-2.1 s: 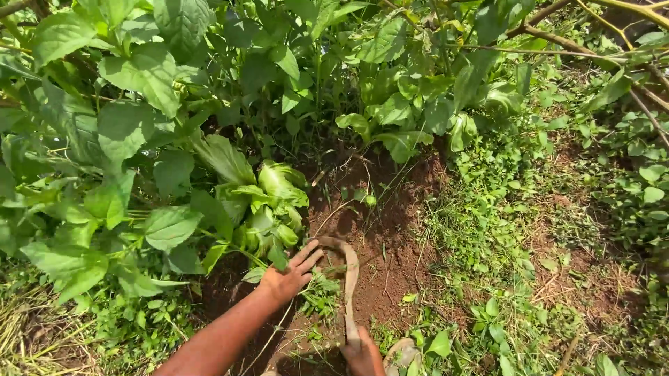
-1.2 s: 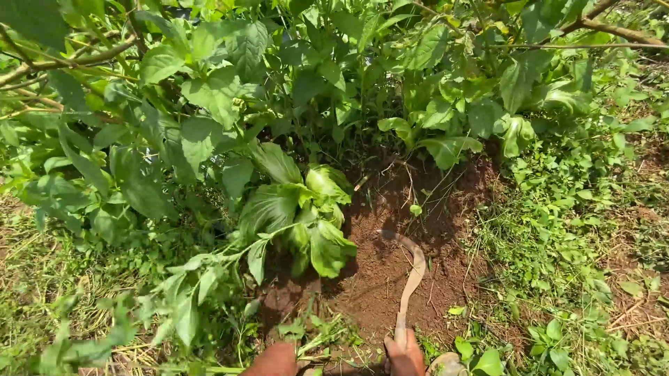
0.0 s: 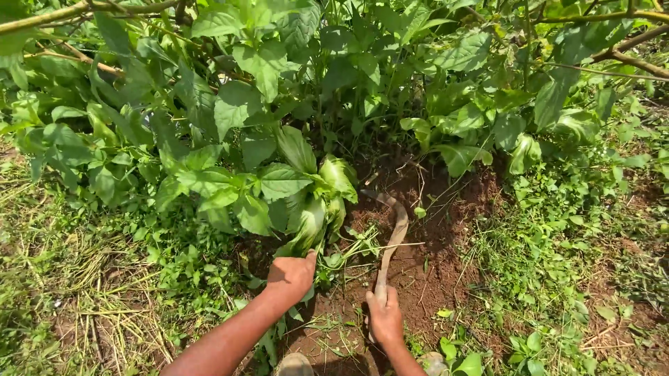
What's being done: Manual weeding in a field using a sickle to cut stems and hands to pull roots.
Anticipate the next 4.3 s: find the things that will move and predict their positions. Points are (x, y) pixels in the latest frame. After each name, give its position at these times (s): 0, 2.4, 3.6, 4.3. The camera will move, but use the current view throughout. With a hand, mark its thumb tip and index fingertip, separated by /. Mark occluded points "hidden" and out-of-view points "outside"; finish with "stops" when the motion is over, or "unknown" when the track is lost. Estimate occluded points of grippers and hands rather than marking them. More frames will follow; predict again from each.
curved metal sickle: (393, 244) (373, 279) (381, 233) (334, 258)
bunch of leafy weeds with roots: (246, 198) (250, 202) (257, 182) (172, 216)
left hand: (298, 276)/(312, 251) (273, 284)/(298, 296) (308, 258)/(311, 248) (261, 208)/(276, 185)
right hand: (369, 292)/(376, 288) (377, 331)/(383, 320) (363, 273)/(372, 266) (337, 301)/(348, 285)

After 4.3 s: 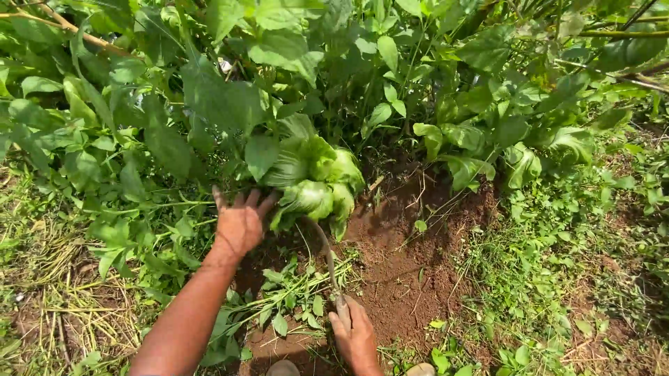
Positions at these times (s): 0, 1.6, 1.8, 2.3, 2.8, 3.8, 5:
curved metal sickle: (331, 267) (347, 212) (354, 213) (337, 221) (329, 239) (344, 249) (325, 242)
bunch of leafy weeds with roots: (167, 225) (185, 210) (171, 255) (182, 298) (182, 312) (184, 304) (173, 325)
left hand: (259, 213)/(276, 189) (249, 190)/(257, 179) (251, 247)/(246, 219) (257, 238)/(250, 255) (257, 237)/(255, 269) (263, 255)/(254, 265) (205, 285)/(232, 266)
right hand: (333, 314)/(344, 297) (341, 260)/(354, 245) (344, 258)/(356, 246) (340, 268)/(347, 255) (328, 281)/(337, 263) (350, 287)/(357, 272) (324, 277)/(329, 268)

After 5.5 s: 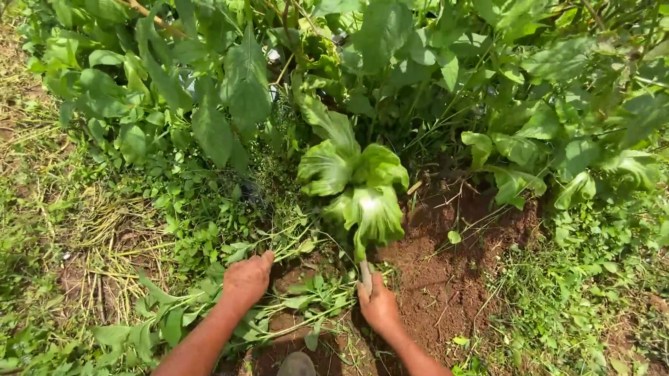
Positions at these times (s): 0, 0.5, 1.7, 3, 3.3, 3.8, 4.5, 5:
curved metal sickle: (364, 266) (356, 266) (355, 261) (355, 275) (365, 257) (394, 267) (417, 267) (440, 273)
bunch of leafy weeds with roots: (204, 298) (199, 301) (194, 300) (210, 311) (235, 324) (248, 330) (255, 343) (307, 352)
left hand: (258, 266)/(266, 266) (242, 259)/(262, 254) (244, 275)/(255, 277) (294, 261)/(296, 263) (292, 299)/(304, 294) (314, 347)/(322, 324) (327, 326)/(325, 323) outside/(396, 368)
right hand: (360, 284)/(365, 274) (350, 270)/(360, 265) (362, 291)/(364, 286) (372, 299)/(375, 290) (369, 283)/(373, 269) (404, 310)/(409, 300) (441, 324)/(441, 316) (464, 335)/(466, 316)

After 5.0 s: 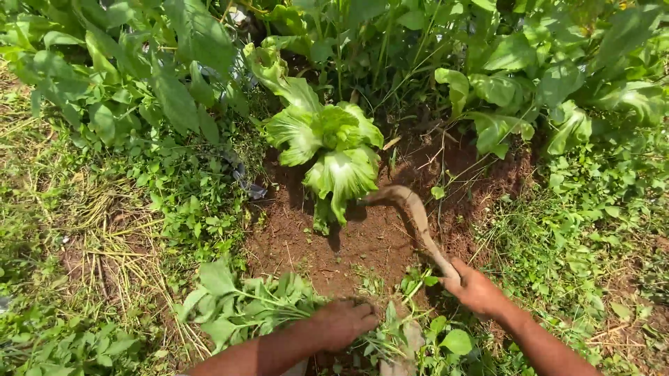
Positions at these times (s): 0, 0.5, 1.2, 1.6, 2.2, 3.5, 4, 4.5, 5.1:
curved metal sickle: (421, 228) (360, 204) (435, 236) (493, 238) (464, 252) outside outside outside outside
bunch of leafy weeds with roots: (287, 311) (266, 297) (272, 295) (311, 270) (317, 294) (521, 291) (468, 285) (476, 275) (573, 357)
left hand: (357, 334)/(375, 320) (332, 293)/(334, 300) (326, 291)/(341, 282) (351, 262)/(356, 262) (357, 292)/(370, 273) (613, 323)/(632, 338) (512, 324)/(538, 337) (509, 289)/(549, 267) (577, 317)/(531, 308)
right hand: (445, 286)/(449, 268) (379, 241)/(384, 239) (449, 294)/(454, 273) (483, 295)/(485, 284) (447, 304)/(449, 296) outside outside outside outside

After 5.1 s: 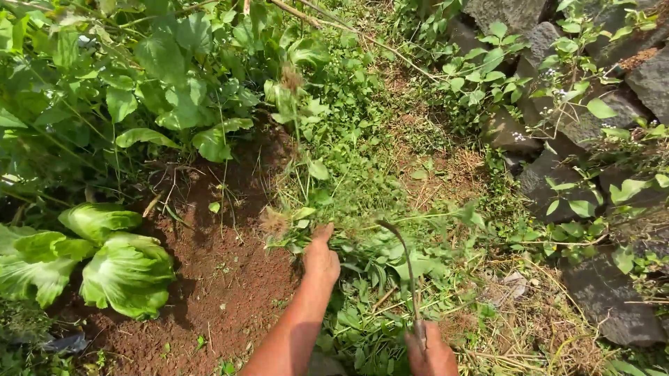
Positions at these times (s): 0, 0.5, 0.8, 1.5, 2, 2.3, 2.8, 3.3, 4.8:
curved metal sickle: (412, 280) (575, 335) (416, 291) (449, 286) (405, 322) (421, 218) (339, 214) hidden (249, 221)
bunch of leafy weeds with roots: (361, 245) (379, 242) (370, 259) (358, 257) (372, 269) (355, 209) stops
left hand: (333, 223)/(325, 237) (349, 237)/(345, 234) (341, 252)/(337, 246) (335, 253)/(326, 246) (354, 289)/(335, 261) (375, 325)/(372, 288) (232, 327)/(264, 305) (182, 352)/(210, 313) (135, 168)/(133, 167)
right hand: (404, 335)/(415, 329) (434, 317)/(431, 332) (411, 348)/(415, 346) (425, 339)/(433, 341) (415, 333)/(424, 332) (401, 281)/(405, 275) (345, 232)/(344, 215) unknown

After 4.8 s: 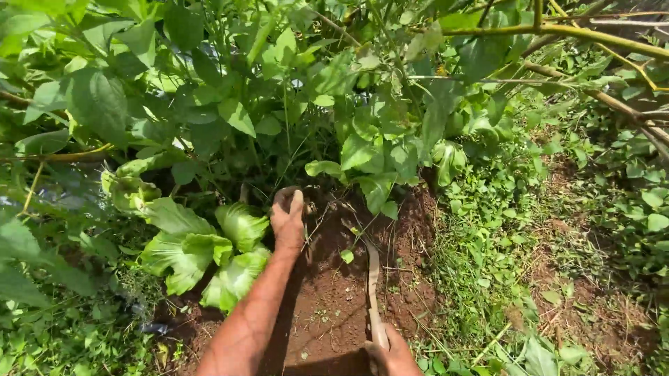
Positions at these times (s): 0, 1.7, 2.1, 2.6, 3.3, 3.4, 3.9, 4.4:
curved metal sickle: (373, 284) (363, 275) (362, 274) (364, 281) (367, 283) (369, 285) (366, 287) (363, 289)
clump of tall broadleaf weeds: (261, 125) (253, 112) (234, 130) (206, 155) (192, 172) (196, 179) (189, 189) (124, 245)
left hand: (302, 192)/(299, 190) (329, 177)/(339, 172) (298, 177)/(298, 175) (295, 187)/(286, 181) (290, 205)/(283, 211) (282, 206)/(271, 208) (286, 231)/(280, 242) (253, 266)/(265, 241)
right hand: (364, 342)/(367, 334) (354, 328)/(362, 316) (353, 325)/(360, 316) (357, 338)/(359, 326) (362, 343)/(362, 336) (362, 343)/(363, 338) (358, 343)/(362, 336) (364, 353)/(372, 333)

